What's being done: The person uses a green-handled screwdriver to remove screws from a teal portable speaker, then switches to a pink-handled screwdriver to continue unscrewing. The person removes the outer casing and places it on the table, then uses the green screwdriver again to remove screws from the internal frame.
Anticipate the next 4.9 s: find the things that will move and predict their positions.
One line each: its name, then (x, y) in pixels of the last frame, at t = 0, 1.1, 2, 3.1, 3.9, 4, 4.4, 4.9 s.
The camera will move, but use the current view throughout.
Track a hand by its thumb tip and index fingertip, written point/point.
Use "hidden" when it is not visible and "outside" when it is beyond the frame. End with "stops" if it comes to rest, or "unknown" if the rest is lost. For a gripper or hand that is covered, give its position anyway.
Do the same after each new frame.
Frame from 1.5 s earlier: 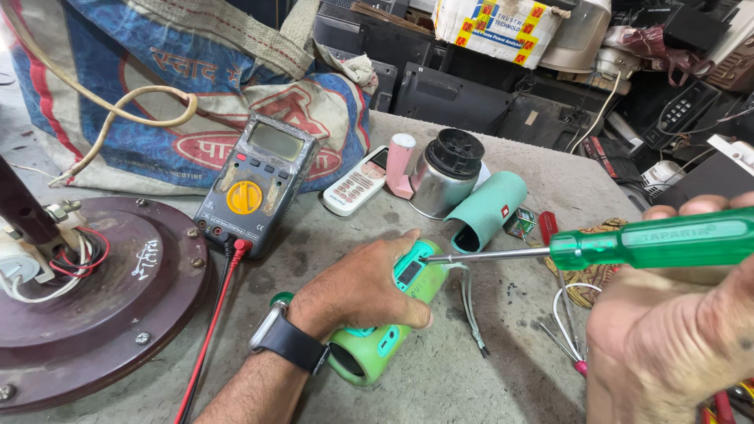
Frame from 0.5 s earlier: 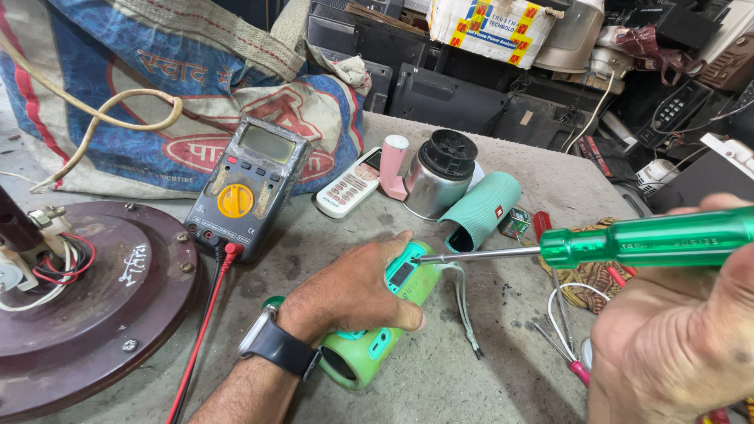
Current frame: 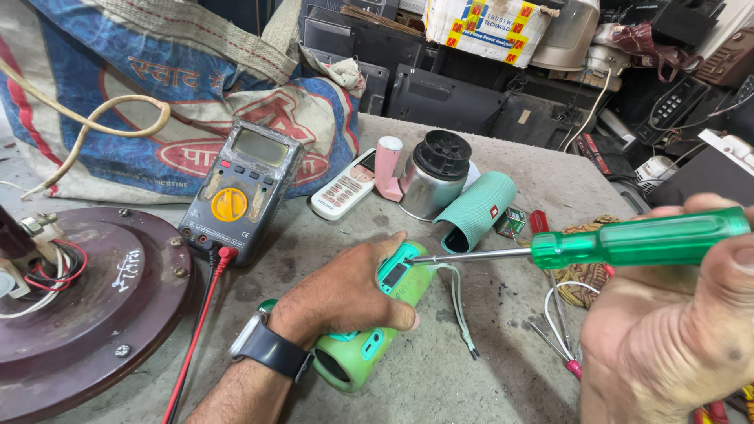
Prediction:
green-handled screwdriver: (561, 250) (564, 241) (552, 225) (543, 200) (597, 200) (563, 217) (446, 244) (422, 251)
left hand: (411, 325)/(403, 242) (408, 327)/(409, 257) (407, 317)/(410, 268) (417, 313)/(394, 238) (419, 313)/(397, 240) (418, 315)/(396, 236) (420, 315)/(396, 223) (418, 321)/(399, 231)
right hand: (749, 274)/(749, 212) (722, 251)/(749, 187) (482, 229)/(518, 187) (484, 228)/(486, 194) (542, 216)/(557, 179) (502, 234)/(508, 213) (431, 267)/(440, 267) (432, 275)/(453, 269)

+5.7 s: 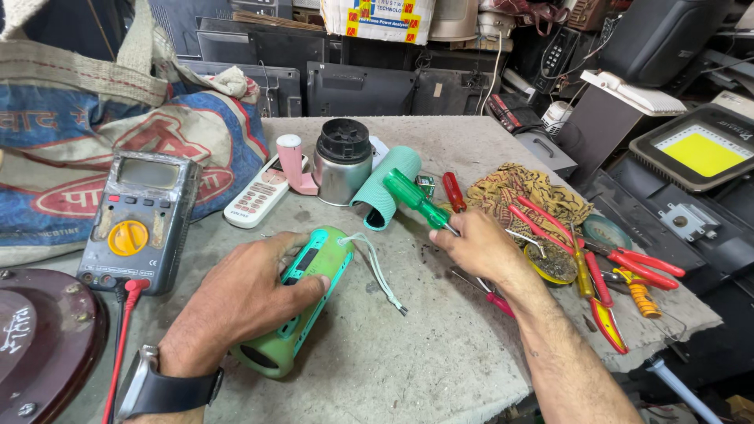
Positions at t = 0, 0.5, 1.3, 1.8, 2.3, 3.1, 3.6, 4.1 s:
green and teal portable speaker: (295, 302) (337, 313) (351, 323) (350, 321) (352, 323) (354, 326) stops
green-handled screwdriver: (437, 218) (525, 175) (459, 165) (447, 164) (437, 195) (449, 208) (448, 213) (451, 203)
left hand: (323, 282)/(309, 242) (348, 312)/(344, 279) (356, 297)/(372, 264) (366, 305)/(381, 263) (358, 363)/(386, 274) (365, 363)/(377, 275) (366, 357)/(380, 286) (367, 361)/(383, 276)
right hand: (436, 234)/(457, 247) (535, 161)/(507, 163) (479, 86)/(525, 44) (456, 92)/(498, 48) (574, 95)/(567, 58) (581, 116)/(527, 106) (579, 79)/(514, 90) (566, 71)/(497, 102)

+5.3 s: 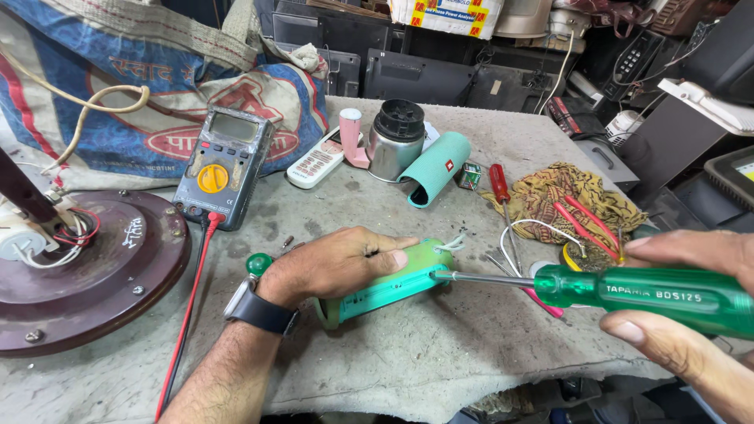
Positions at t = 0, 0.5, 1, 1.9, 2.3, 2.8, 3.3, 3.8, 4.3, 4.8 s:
green and teal portable speaker: (384, 283) (381, 283) (388, 218) (373, 279) (362, 265) (367, 269) (370, 270) (373, 273) (383, 276) (385, 278)
green-handled screwdriver: (562, 286) (549, 364) (540, 381) (431, 408) (433, 411) (446, 396) (449, 402) (477, 409) (507, 410) (518, 410)
left hand: (404, 262)/(417, 243) (450, 273)/(408, 248) (401, 167)/(371, 122) (340, 304)/(283, 226) (374, 306)/(344, 257) (380, 309)/(351, 269) (382, 311)/(352, 264) (392, 310)/(348, 262) (389, 318)/(354, 259) (379, 329)/(353, 262)
right hand: (614, 321)/(640, 243) (599, 415)/(601, 368) outside/(562, 389) (444, 416)/(447, 387) (446, 412)/(448, 384) (462, 407)/(461, 377) (471, 411)/(465, 381) outside/(477, 408) (496, 411)/(498, 373) (497, 406)/(498, 366)

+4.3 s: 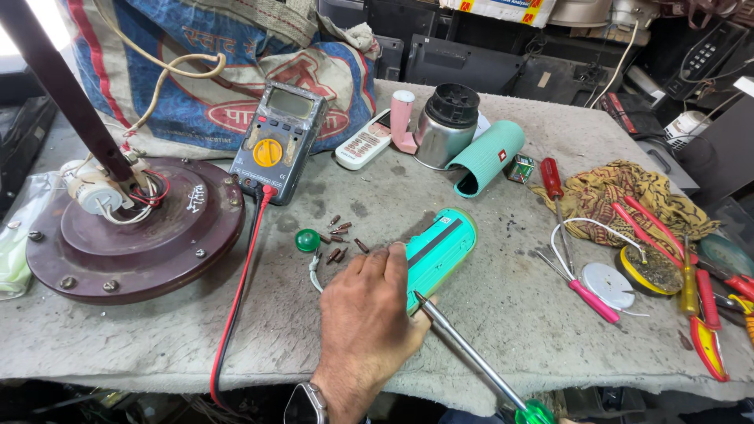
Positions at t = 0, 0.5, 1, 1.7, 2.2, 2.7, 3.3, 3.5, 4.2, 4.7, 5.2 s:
green and teal portable speaker: (424, 264) (426, 266) (416, 254) (417, 250) (422, 250) (422, 250) (415, 246) (417, 248) (418, 252) (419, 251) (407, 245)
green-handled screwdriver: (533, 413) (545, 415) (535, 387) (592, 360) (611, 365) (599, 358) (590, 347) (605, 366) (626, 387) (633, 362) (586, 324)
left hand: (427, 306)/(396, 244) (415, 317)/(395, 247) (418, 301)/(386, 242) (416, 298)/(387, 250) (417, 304)/(391, 241) (413, 298)/(389, 244) (412, 299)/(385, 243) (414, 306)/(387, 242) (414, 312)/(380, 242) (417, 315)/(378, 245) (409, 298)/(379, 244)
right hand: (522, 413)/(526, 375) (523, 408)/(526, 367) (534, 398)/(530, 353) (613, 364)/(585, 339) (604, 374)/(583, 334) (607, 352)/(581, 317) (640, 354)/(600, 350) (637, 373)/(613, 361) (623, 403)/(595, 355) (616, 369)/(593, 321) (596, 343)/(571, 291)

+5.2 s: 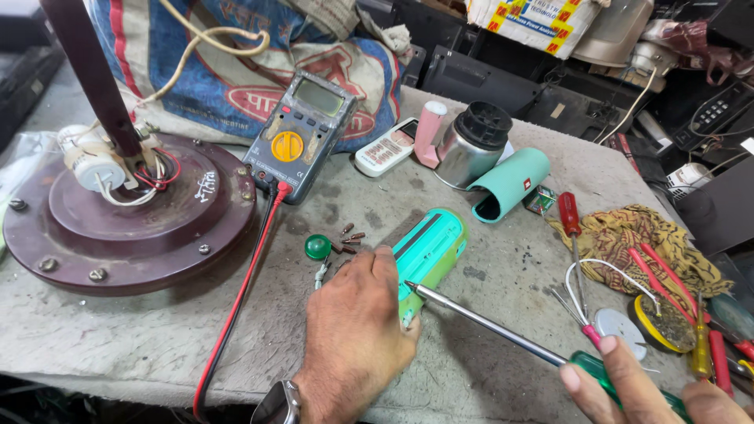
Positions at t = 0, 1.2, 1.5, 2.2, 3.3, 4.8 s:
green and teal portable speaker: (417, 264) (413, 267) (413, 268) (408, 278) (407, 301) (410, 301)
green-handled screwdriver: (586, 370) (605, 367) (591, 366) (568, 384) hidden (608, 419)
left hand: (412, 320)/(387, 259) (401, 309)/(389, 258) (399, 314)/(387, 256) (420, 290)/(376, 256) (455, 259)/(470, 231) (461, 263)/(478, 244)
right hand: (593, 390)/(574, 333) (604, 387)/(623, 347) (590, 390)/(605, 352) outside/(573, 363) unknown

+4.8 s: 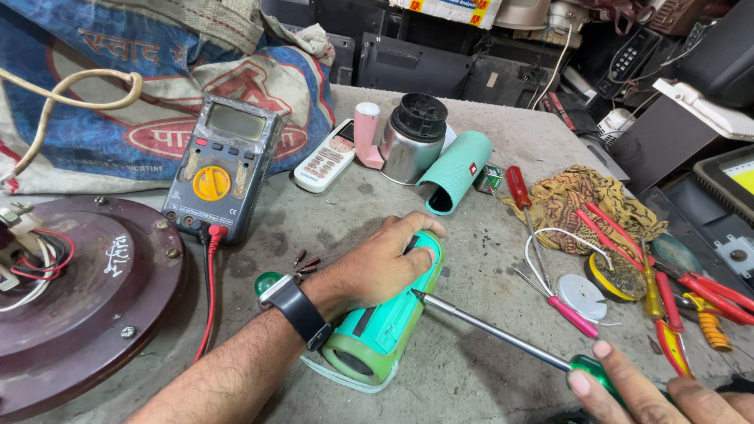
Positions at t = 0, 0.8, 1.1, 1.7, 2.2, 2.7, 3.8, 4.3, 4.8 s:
green and teal portable speaker: (384, 307) (386, 308) (387, 309) (371, 300) (358, 298) (372, 304) (380, 313) stops
green-handled screwdriver: (587, 376) (580, 401) (581, 390) (618, 354) (599, 265) (617, 272) stops
small pink-handled screwdriver: (557, 304) (557, 304) (557, 304) (557, 304) (557, 304) (545, 294) (488, 337) (483, 336) (478, 336)
left hand: (427, 259)/(440, 235) (426, 255)/(439, 230) (426, 257)/(436, 231) (410, 245)/(419, 223) (405, 248)/(403, 223) (414, 249)/(411, 225) (419, 262)/(420, 229) stops
right hand: (615, 390)/(591, 355) outside/(583, 398) (615, 415)/(586, 368) (618, 379)/(627, 317) (592, 273)/(597, 253) (530, 301)/(538, 289) (463, 315)/(435, 317) (461, 347)/(433, 305) (452, 317)/(435, 315)

